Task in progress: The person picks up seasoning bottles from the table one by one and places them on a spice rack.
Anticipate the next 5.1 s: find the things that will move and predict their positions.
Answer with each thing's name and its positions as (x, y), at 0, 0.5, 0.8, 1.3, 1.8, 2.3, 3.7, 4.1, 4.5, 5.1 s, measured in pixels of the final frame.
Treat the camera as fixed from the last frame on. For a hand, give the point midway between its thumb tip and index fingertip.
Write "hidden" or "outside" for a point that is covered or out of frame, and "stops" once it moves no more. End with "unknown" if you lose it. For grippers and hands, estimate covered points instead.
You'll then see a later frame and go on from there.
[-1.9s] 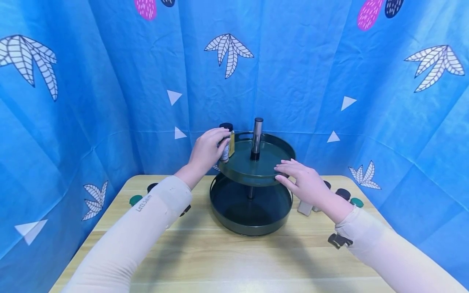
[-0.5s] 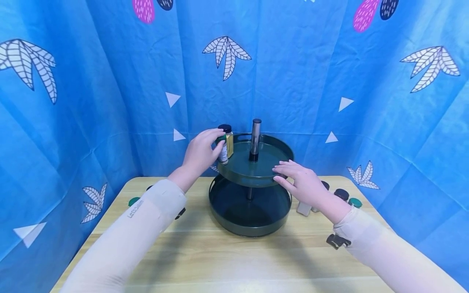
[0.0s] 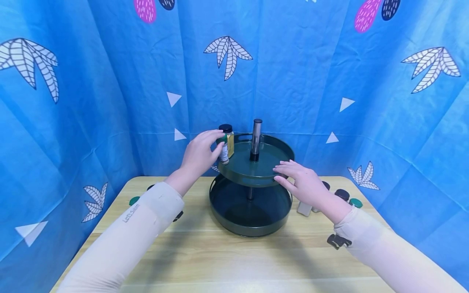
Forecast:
left hand: (221, 139) (215, 142) (214, 145) (209, 152) (207, 155) (204, 160) (187, 174) (181, 178) (174, 182) (166, 184)

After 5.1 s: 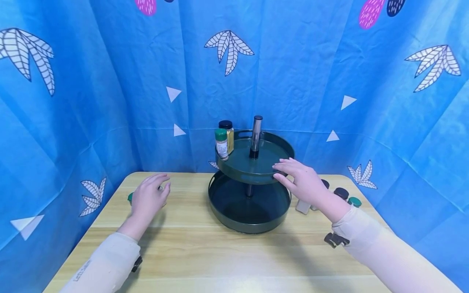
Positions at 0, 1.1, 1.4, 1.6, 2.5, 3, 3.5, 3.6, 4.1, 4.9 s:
left hand: (164, 181) (157, 183) (156, 184) (156, 185) (154, 184) (154, 183) (157, 183) (157, 183) (157, 185) (161, 186)

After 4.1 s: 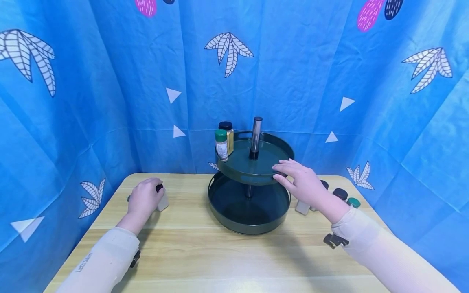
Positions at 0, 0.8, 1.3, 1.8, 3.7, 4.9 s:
black-capped jar of white seasoning: (161, 199) (165, 201) (166, 199) (168, 195) (185, 183) (196, 166)
left hand: (157, 186) (161, 187) (163, 185) (166, 181) (185, 168) (197, 148)

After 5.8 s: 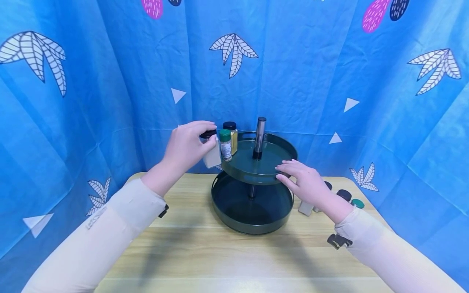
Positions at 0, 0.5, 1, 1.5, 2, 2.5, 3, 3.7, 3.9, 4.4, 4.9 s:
black-capped jar of white seasoning: (211, 151) (218, 148) (225, 146) (230, 145) (233, 148) (232, 151) stops
left hand: (213, 131) (221, 127) (229, 124) (234, 124) (236, 129) (235, 133) (235, 137) (234, 139) (234, 138) (233, 139) (230, 140)

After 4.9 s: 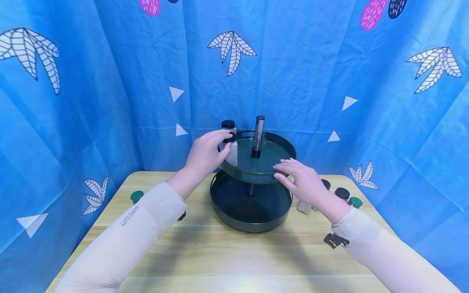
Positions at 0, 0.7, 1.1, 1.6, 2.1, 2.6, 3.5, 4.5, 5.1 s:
left hand: (228, 139) (224, 144) (220, 148) (215, 152) (209, 156) (200, 165) (181, 177) (158, 187) (148, 189)

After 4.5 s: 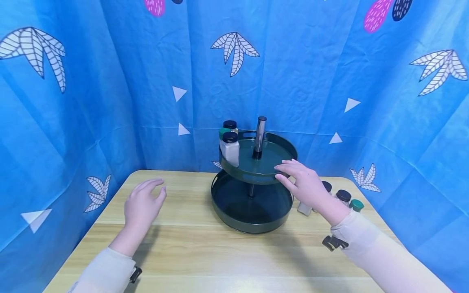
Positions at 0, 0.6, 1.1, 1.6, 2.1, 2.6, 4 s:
green-capped seasoning bottle: (141, 198) (141, 198) (145, 205) (144, 205) (145, 205) (145, 205) (150, 206)
left hand: (159, 185) (150, 187) (143, 191) (141, 192) (142, 192) (140, 192) (144, 192)

